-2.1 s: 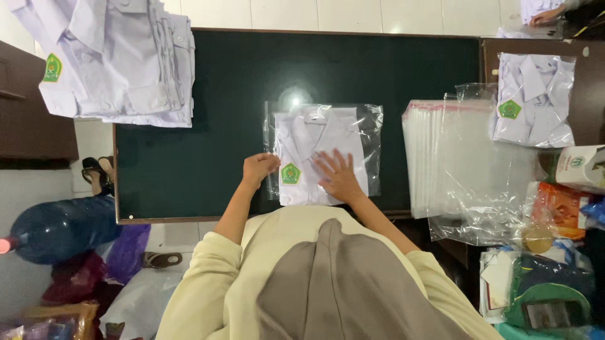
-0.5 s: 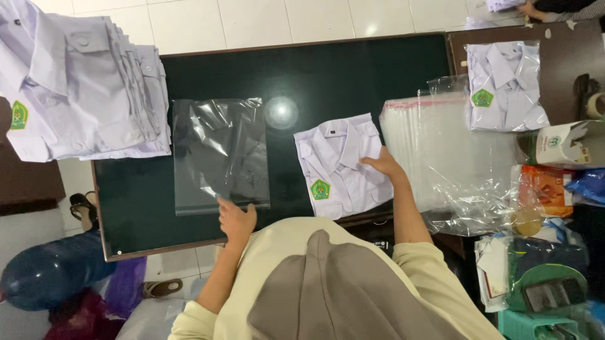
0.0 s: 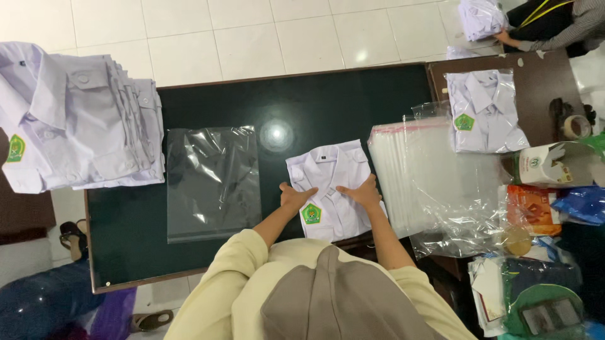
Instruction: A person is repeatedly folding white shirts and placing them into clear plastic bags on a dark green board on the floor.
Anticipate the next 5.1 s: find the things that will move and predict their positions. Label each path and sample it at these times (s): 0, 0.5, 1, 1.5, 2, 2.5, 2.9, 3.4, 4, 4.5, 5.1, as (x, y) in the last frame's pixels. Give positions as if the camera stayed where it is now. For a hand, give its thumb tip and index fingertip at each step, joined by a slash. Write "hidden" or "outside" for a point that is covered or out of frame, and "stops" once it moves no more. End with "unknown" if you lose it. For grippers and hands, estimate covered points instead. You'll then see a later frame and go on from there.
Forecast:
white shirt with green badge: (335, 191) (326, 189) (317, 191) (328, 196) (327, 230) (340, 224) (356, 219) (312, 219) (315, 204) (309, 208) (325, 194)
clear plastic bag: (214, 184) (214, 184) (214, 184) (214, 184) (227, 191) (226, 195) (235, 179) (247, 181) (251, 181) (266, 178) (327, 167)
left hand: (319, 193)/(286, 191) (318, 198)/(307, 192) (317, 198)/(305, 195) (290, 212)/(291, 198) (228, 271)/(236, 250) (237, 253)/(238, 252) (263, 218)/(263, 216) (271, 195)/(276, 190) (283, 213)/(288, 196) (311, 210)/(325, 195) (338, 233)/(341, 199)
right hand: (337, 192)/(371, 182) (335, 202)/(346, 184) (298, 225)/(328, 190) (334, 211)/(335, 188) (339, 260)/(336, 232) (346, 236)/(343, 223) (354, 225)/(356, 221) (312, 228)/(307, 221) (316, 216)/(316, 206) (317, 221)/(311, 210) (316, 197)/(320, 181)

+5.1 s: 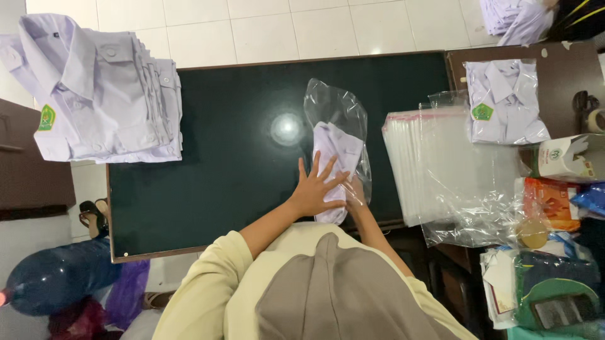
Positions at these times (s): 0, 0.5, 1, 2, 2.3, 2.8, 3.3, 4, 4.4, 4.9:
white shirt with green badge: (335, 172) (350, 166) (387, 154) (321, 161) (326, 164) (327, 164) (326, 162) (319, 160) (312, 146) (306, 141)
clear plastic bag: (337, 146) (355, 152) (395, 154) (323, 159) (326, 163) (327, 163) (326, 161) (319, 161) (312, 148) (306, 144)
left hand: (347, 212)/(350, 179) (359, 181)/(336, 143) (357, 194)/(346, 165) (314, 192)/(313, 192) (317, 198)/(310, 198) (321, 194)/(313, 198) (316, 187)/(295, 189) (311, 201)/(301, 195) (316, 191)/(297, 183) (314, 193)/(302, 190)
right hand: (326, 174)/(330, 159) (336, 165)/(340, 170) (360, 164)/(355, 164) (313, 169)/(330, 154) (350, 157)/(359, 144) (321, 191)/(333, 167) (320, 191)/(320, 171) (328, 211)/(314, 197) (326, 195)/(315, 175) (311, 211)/(309, 174)

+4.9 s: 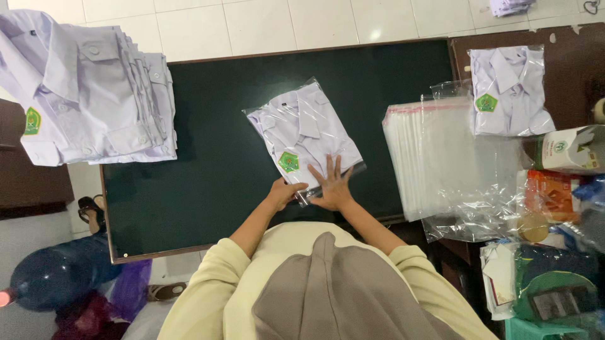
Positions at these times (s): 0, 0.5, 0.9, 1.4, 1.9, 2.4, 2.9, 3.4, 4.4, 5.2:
white shirt with green badge: (303, 137) (285, 131) (276, 147) (276, 140) (273, 144) (278, 157) (281, 162) (279, 163) (284, 158) (284, 154)
clear plastic bag: (303, 139) (288, 130) (278, 148) (277, 141) (274, 146) (278, 156) (281, 161) (279, 161) (284, 158) (284, 153)
left hand: (312, 190)/(300, 186) (356, 192)/(350, 166) (278, 204)/(247, 191) (262, 192)/(251, 190) (253, 222)/(253, 210) (254, 214)/(252, 216) (260, 214)/(254, 216) (257, 215)/(252, 218) (266, 215)/(272, 213) (270, 204)/(272, 202)
right hand: (310, 207)/(307, 170) (299, 186)/(303, 175) (313, 188)/(314, 193) (331, 183)/(330, 186) (328, 196)/(322, 194) (325, 197)/(330, 194) (300, 223)/(288, 221) (308, 210)/(293, 206) (315, 196)/(315, 192) (303, 226)/(288, 220)

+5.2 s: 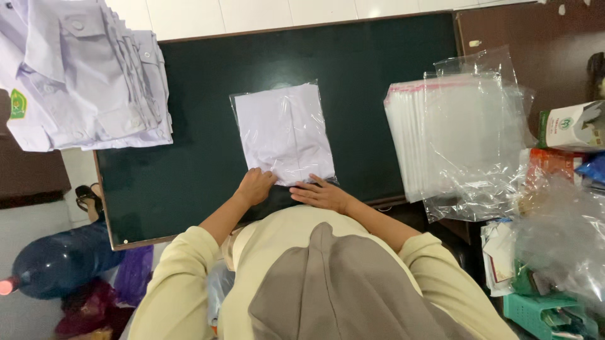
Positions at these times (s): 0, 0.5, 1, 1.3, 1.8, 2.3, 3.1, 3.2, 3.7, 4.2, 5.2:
white shirt with green badge: (285, 135) (285, 138) (283, 156) (383, 144) (569, 2) (530, 57) (515, 61) (515, 61) (515, 61) hidden hidden
clear plastic bag: (285, 134) (285, 137) (283, 157) (383, 144) (570, 1) (530, 56) (515, 61) (515, 61) (515, 61) hidden hidden
white shirt with green badge: (59, 80) (59, 80) (59, 80) (59, 80) (59, 80) (59, 80) (59, 80) (59, 80) (66, 81) (153, 118) (298, 160)
left hand: (271, 187)/(273, 185) (287, 190)/(287, 188) (329, 176)/(327, 180) (324, 96)/(328, 109) (335, 134)/(333, 149) (340, 136)/(336, 149) (320, 134)/(322, 140) (291, 124)/(297, 130) (103, 125)/(119, 136) (200, 155)/(194, 155) (264, 155)/(264, 160)
right hand: (306, 208)/(290, 202) (306, 192)/(296, 185) (330, 184)/(323, 169) (421, 153)/(417, 152) (598, 33)/(584, 27) (548, 84)/(543, 80) (378, 123)/(375, 118) (332, 159)/(327, 158) (321, 185)/(326, 180) (285, 151)/(283, 153) (323, 155)/(332, 154)

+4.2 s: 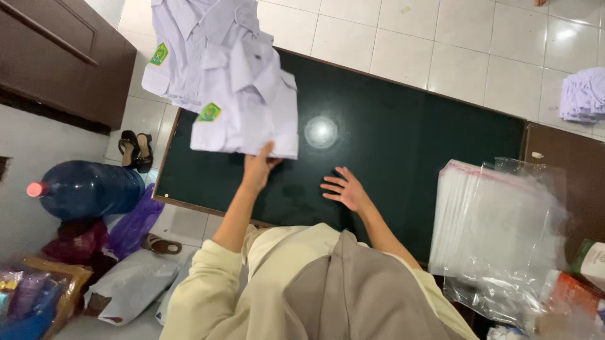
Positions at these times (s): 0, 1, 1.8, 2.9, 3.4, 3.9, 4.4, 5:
white shirt with green badge: (246, 99) (342, 185) (340, 187) (346, 186) (347, 186) (352, 189) stops
clear plastic bag: hidden hidden (490, 223) (484, 220) (489, 221) (489, 219) (490, 223) (368, 164)
left hand: (275, 145)/(265, 143) (318, 169)/(314, 173) (322, 204)/(301, 187) (322, 186)/(305, 178) (339, 189)/(319, 176) (286, 189)/(281, 184) (279, 185)/(278, 180) (310, 163)/(297, 122)
right hand: (343, 173)/(337, 174) (369, 190)/(375, 193) (476, 234)/(493, 238) (465, 246)/(473, 237) (361, 190)/(383, 192) (470, 242)/(478, 245) (489, 242)/(494, 245) (362, 203)/(367, 201)

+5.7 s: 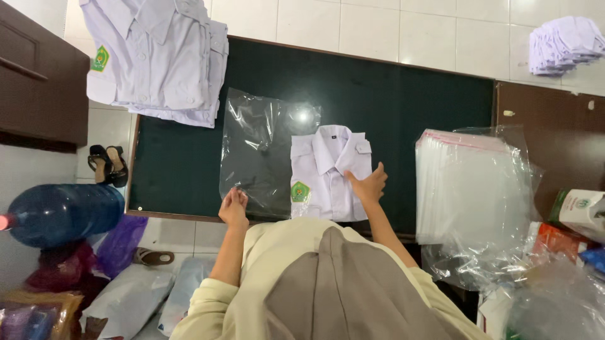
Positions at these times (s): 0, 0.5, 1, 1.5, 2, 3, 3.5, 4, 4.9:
white shirt with green badge: (330, 176) (328, 175) (371, 181) (372, 181) (358, 175) (385, 185) (390, 192) (375, 207) (376, 174)
clear plastic bag: (267, 153) (266, 155) (268, 152) (266, 145) (266, 145) (266, 153) (285, 149) (334, 145) (390, 112)
left hand: (234, 193)/(234, 192) (229, 203)/(221, 199) (286, 194)/(288, 177) (361, 180)/(330, 176) (359, 187)/(342, 177) (257, 225)/(268, 202) (279, 190)/(287, 184) (358, 170)/(363, 165) (381, 197)/(398, 188)
right hand: (347, 177)/(381, 169) (341, 170)/(376, 172) (384, 178)/(396, 172) (384, 180)/(409, 164) (353, 195)/(370, 177) (383, 187)/(384, 185) (386, 195)/(391, 189) (376, 221)/(373, 202) (380, 189)/(383, 182)

